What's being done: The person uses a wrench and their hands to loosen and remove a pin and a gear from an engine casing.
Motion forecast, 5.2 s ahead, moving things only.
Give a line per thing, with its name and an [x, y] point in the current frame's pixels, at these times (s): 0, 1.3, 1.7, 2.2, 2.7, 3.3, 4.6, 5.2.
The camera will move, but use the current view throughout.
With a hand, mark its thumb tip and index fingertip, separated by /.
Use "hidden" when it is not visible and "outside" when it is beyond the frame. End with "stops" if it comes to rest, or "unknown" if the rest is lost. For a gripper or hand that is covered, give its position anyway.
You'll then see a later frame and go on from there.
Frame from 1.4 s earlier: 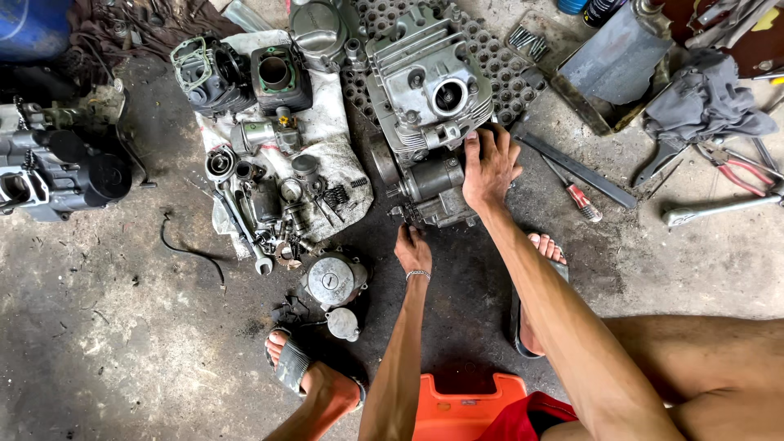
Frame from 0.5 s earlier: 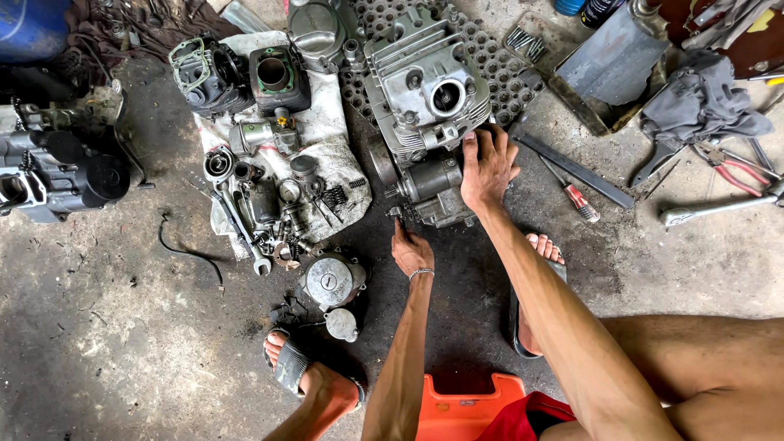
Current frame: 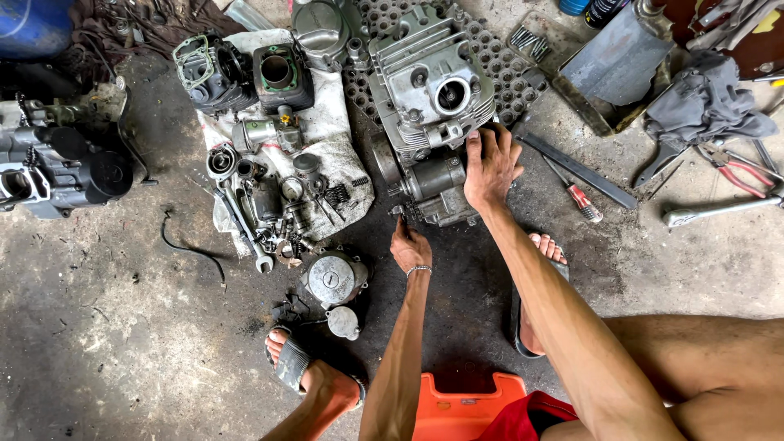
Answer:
left hand: [407, 228]/[402, 216] [407, 221]/[417, 229] [409, 223]/[405, 217] [412, 224]/[406, 215] [405, 222]/[411, 221] [407, 227]/[401, 217] [411, 229]/[409, 228] [408, 227]/[406, 219]

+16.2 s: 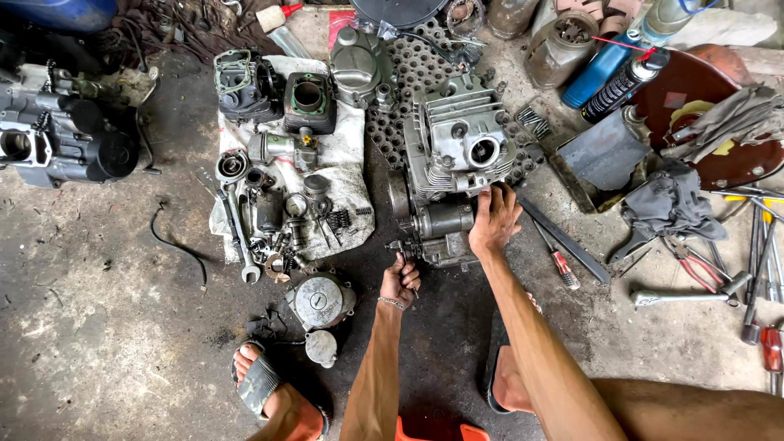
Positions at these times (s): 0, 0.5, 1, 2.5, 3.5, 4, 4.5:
left hand: [400, 253]/[409, 255] [396, 254]/[407, 256] [405, 259]/[401, 255] [385, 266]/[385, 256] [406, 260]/[403, 253] [404, 255]/[400, 250] [404, 253]/[407, 254]

